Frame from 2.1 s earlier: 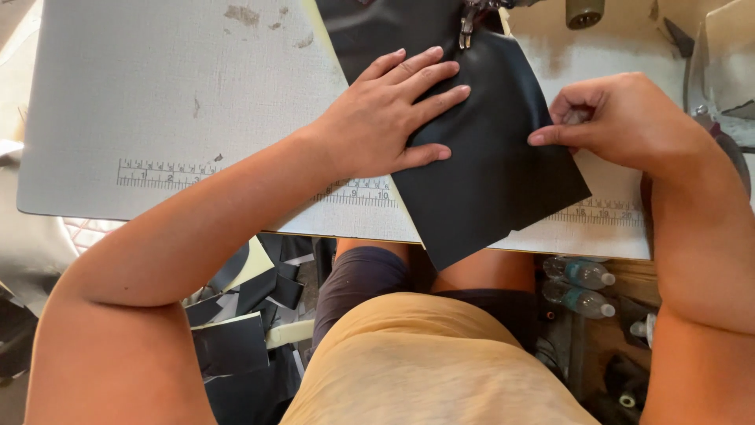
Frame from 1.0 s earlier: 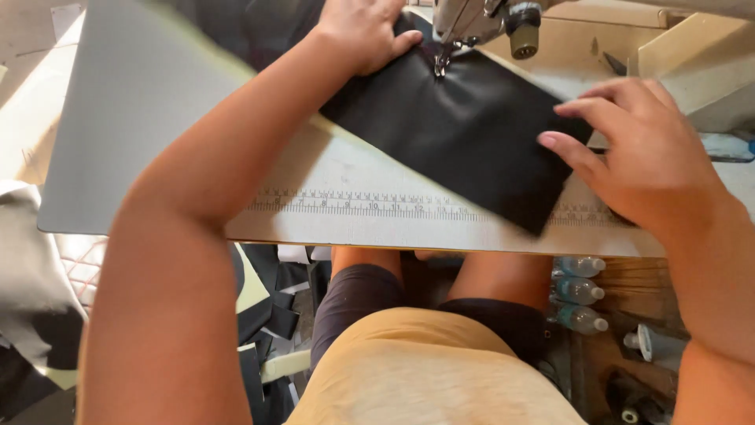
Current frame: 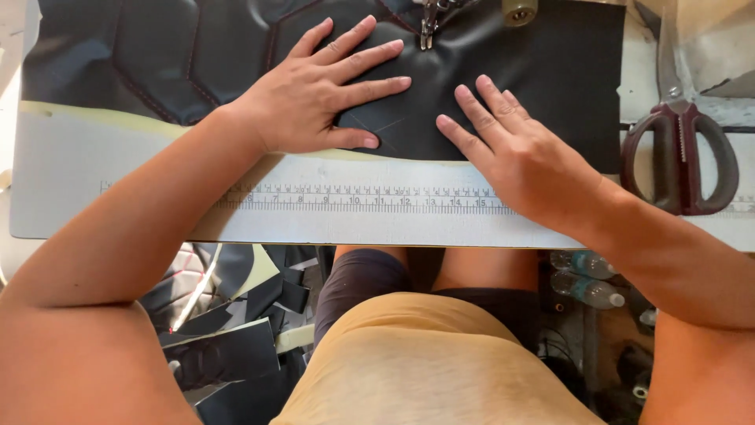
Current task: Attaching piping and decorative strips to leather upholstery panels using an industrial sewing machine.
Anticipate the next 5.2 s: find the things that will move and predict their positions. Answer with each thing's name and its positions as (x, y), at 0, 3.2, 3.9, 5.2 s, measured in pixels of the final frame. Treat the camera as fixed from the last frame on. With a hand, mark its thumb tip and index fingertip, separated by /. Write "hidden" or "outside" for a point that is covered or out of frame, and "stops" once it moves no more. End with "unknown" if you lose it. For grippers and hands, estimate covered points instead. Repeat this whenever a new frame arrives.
black quilted leather panel with foam backing: (330, 77) (324, 46) (337, 169) (315, 154)
left hand: (376, 145)/(408, 82) (346, 66)/(313, 16) (376, 225)/(406, 147) (371, 136)/(388, 41)
right hand: (485, 143)/(443, 122) (625, 162)/(620, 130) (486, 88)/(456, 65) (477, 89)/(460, 71)

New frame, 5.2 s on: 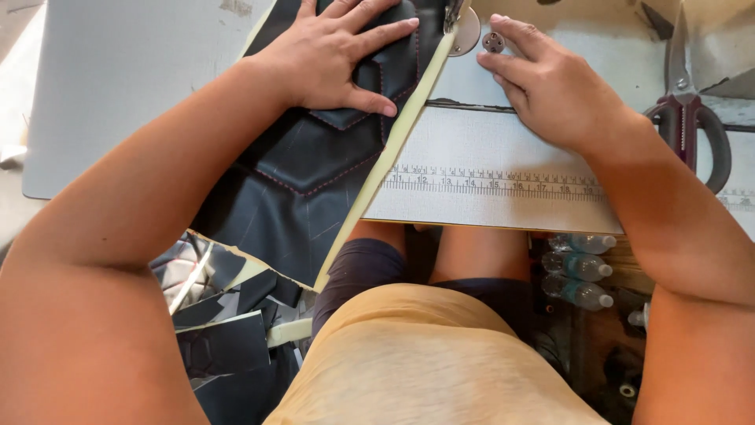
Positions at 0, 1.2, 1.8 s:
black quilted leather panel with foam backing: (336, 130) (440, 137) (442, 143)
left hand: (392, 113)/(414, 23) (442, 138)/(446, 64) (443, 196)/(429, 77)
right hand: (497, 73)/(481, 55) (505, 136)/(492, 97) (507, 136)/(497, 97)

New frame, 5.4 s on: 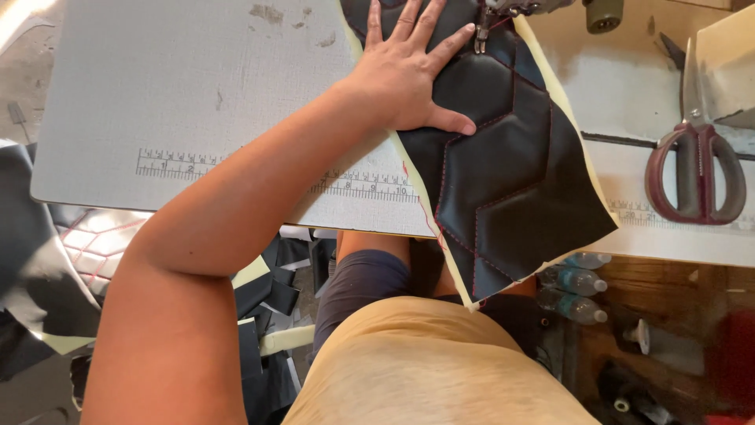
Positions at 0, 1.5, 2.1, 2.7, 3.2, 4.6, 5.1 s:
black quilted leather panel with foam backing: (484, 106) (447, 75) (436, 83) (436, 57) (434, 33) (416, 3) outside
left hand: (477, 128)/(471, 24) outside unknown

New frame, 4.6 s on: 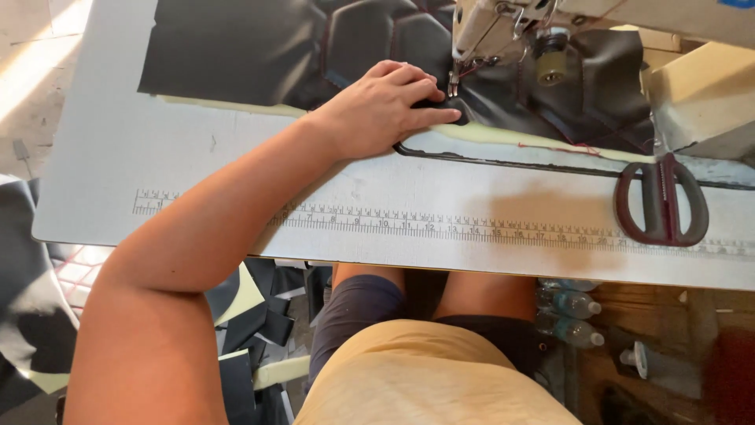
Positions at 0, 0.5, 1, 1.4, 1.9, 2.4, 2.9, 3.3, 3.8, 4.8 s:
black quilted leather panel with foam backing: (395, 53) (399, 49) (399, 45) (400, 45) (507, 103) (524, 120) (526, 112) (521, 114) (537, 111) (540, 98)
left hand: (421, 123)/(456, 114) (416, 122)/(457, 114) (429, 122)/(452, 108) (416, 116)/(435, 110) (443, 147)/(468, 102) (457, 212)/(474, 135) (450, 237)/(485, 158) (448, 238)/(485, 158) (457, 216)/(485, 132) (465, 184)/(481, 100)

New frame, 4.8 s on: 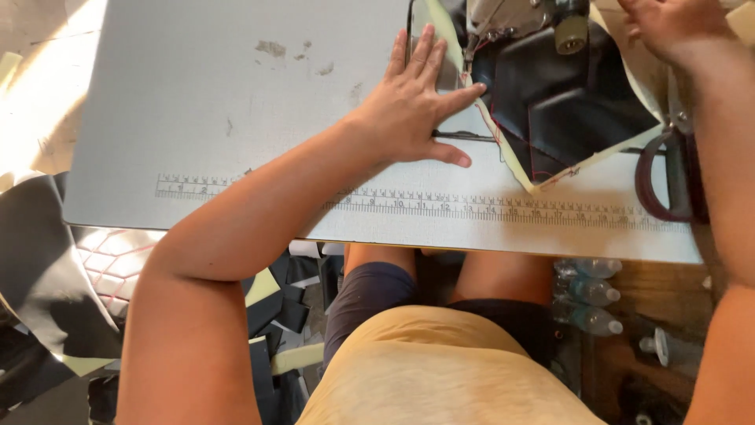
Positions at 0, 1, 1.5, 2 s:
black quilted leather panel with foam backing: (549, 83) (534, 110) (530, 115) (521, 118)
left hand: (472, 171)/(488, 86) (466, 147)/(473, 86) (470, 156)/(467, 80) (474, 172)/(457, 74)

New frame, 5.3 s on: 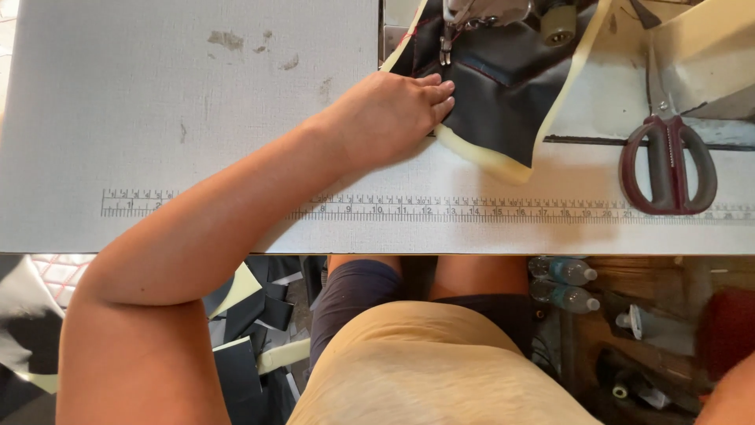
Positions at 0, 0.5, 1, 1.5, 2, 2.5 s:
black quilted leather panel with foam backing: (501, 71) (502, 71) (503, 68) (518, 62) (570, 86) (576, 87)
left hand: (417, 121)/(448, 102) (415, 122)/(449, 103) (430, 124)/(462, 98) (410, 119)/(456, 104) (435, 128)/(435, 98) (444, 143)/(444, 103)

